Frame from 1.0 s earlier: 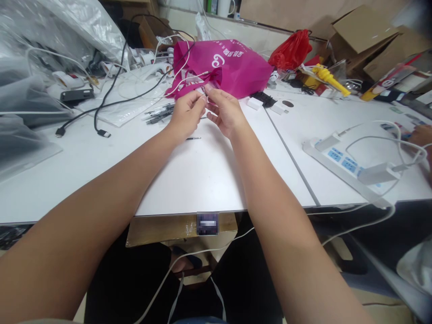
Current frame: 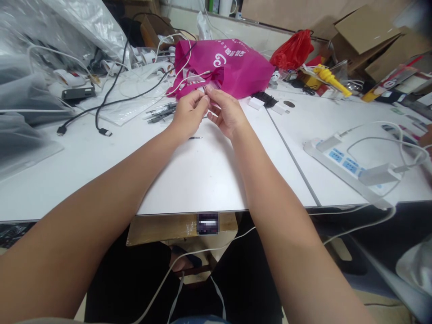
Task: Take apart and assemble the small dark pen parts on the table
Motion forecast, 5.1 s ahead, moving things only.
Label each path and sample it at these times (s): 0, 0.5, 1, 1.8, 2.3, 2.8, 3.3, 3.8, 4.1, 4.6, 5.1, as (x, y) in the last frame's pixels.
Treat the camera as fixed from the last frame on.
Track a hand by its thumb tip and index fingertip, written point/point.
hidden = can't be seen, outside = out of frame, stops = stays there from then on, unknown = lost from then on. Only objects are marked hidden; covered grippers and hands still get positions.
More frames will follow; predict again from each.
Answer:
clear pen barrel with dark grip: (205, 94) (202, 96) (203, 97) (202, 104) (201, 101) (201, 99) (202, 100) (201, 100) (200, 98) (196, 113) (191, 134)
left hand: (215, 93)/(205, 106) (213, 98)/(203, 107) (213, 96)/(202, 106) (206, 108)/(198, 112) (207, 98)/(203, 108) (212, 97)/(199, 105) (209, 108)/(199, 108) (204, 96)/(200, 109) (202, 95)/(198, 107) (244, 268)/(240, 278) (192, 214)/(196, 216)
right hand: (203, 82)/(207, 94) (202, 81)/(205, 95) (207, 81)/(212, 90) (208, 95)/(214, 101) (205, 89)/(213, 96) (207, 91)/(212, 99) (207, 94)/(212, 103) (207, 95)/(212, 101) (204, 93)/(210, 97) (212, 91)/(216, 96) (213, 94)/(218, 99)

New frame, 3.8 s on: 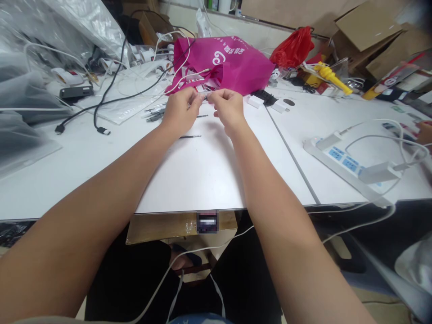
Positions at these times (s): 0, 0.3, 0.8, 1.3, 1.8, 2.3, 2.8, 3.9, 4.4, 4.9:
clear pen barrel with dark grip: (200, 98) (199, 96) (195, 111) (189, 132) (182, 158) (210, 130) (192, 101) (163, 99) (166, 100) (180, 109)
thin black pen refill: (189, 137) (189, 137) (189, 137) (189, 137) (189, 137) (189, 137) (189, 137) (183, 140) (179, 118) (183, 99)
left hand: (203, 94)/(199, 107) (201, 93)/(197, 105) (243, 266)/(239, 276) (192, 213)/(196, 214) (203, 158)/(204, 168) (219, 126)/(206, 139) (202, 91)/(198, 118) (158, 78)/(159, 99) (161, 81)/(164, 104) (181, 95)/(180, 116)
right hand: (206, 93)/(211, 99) (203, 91)/(209, 95) (211, 89)/(215, 94) (212, 92)/(217, 97) (214, 93)/(218, 99) (220, 98)/(222, 99) (192, 83)/(201, 92) (202, 139)/(197, 141) (195, 114)/(194, 115) (189, 87)/(201, 96)

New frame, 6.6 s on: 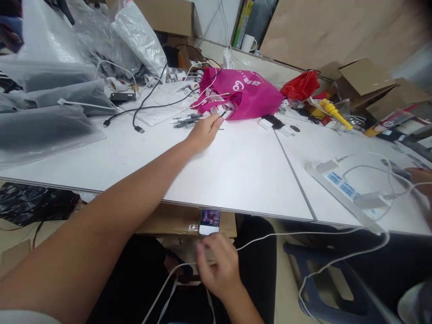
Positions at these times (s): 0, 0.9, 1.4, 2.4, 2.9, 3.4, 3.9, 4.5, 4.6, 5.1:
left hand: (225, 120)/(215, 129) (222, 111)/(217, 126) (225, 118)/(218, 130) (225, 129)/(215, 136) (230, 116)/(225, 123) (229, 118)/(220, 128) (227, 117)/(219, 127) (223, 120)/(217, 130) stops
right hand: (195, 259)/(195, 254) (255, 166)/(250, 173) (221, 105)/(221, 122) (216, 111)/(216, 119) (224, 101)/(224, 114) (219, 105)/(224, 118) (221, 106)/(223, 112) (220, 107)/(223, 116) (219, 107)/(223, 116) (216, 112)/(221, 120)

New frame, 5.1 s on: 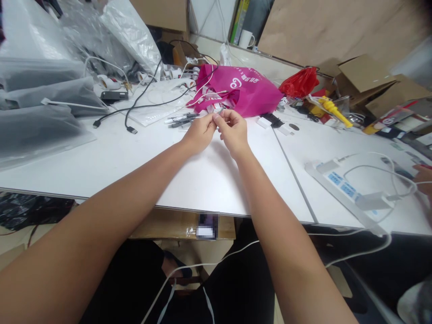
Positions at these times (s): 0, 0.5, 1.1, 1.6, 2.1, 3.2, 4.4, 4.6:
left hand: (218, 119)/(216, 129) (220, 114)/(217, 128) (223, 116)/(210, 130) (222, 116)/(211, 130) (223, 117)/(211, 130) (223, 121)/(211, 132) (224, 124)/(206, 130) (226, 124)/(208, 131)
right hand: (211, 111)/(217, 119) (214, 112)/(214, 121) (222, 110)/(218, 115) (222, 111)/(218, 116) (222, 110)/(217, 116) (221, 108)/(216, 115) (210, 105)/(214, 119) (210, 106)/(215, 120)

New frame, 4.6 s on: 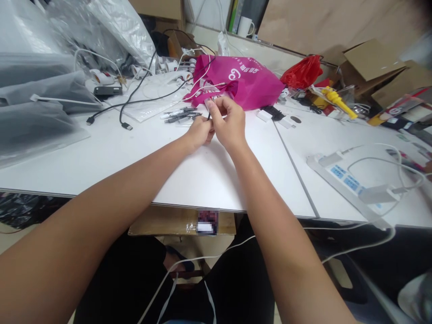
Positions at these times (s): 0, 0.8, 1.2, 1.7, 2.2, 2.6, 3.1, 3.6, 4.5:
clear pen barrel with dark grip: (209, 117) (184, 96) (182, 96) (167, 89) (165, 91) (162, 90) (160, 89) (157, 88) (150, 105)
left hand: (224, 118)/(205, 125) (192, 91)/(189, 110) (187, 91)/(186, 109) (175, 81)/(173, 103) (172, 83)/(171, 105) (170, 83)/(170, 102) (164, 84)/(166, 102) (163, 78)/(167, 99) (133, 82)/(138, 83)
right hand: (205, 99)/(212, 114) (212, 111)/(211, 113) (194, 127)/(191, 120) (196, 129)/(192, 123) (187, 130)/(197, 112) (193, 121)/(197, 113) (176, 121)/(178, 120) (187, 122)/(182, 120) (195, 113)/(187, 109)

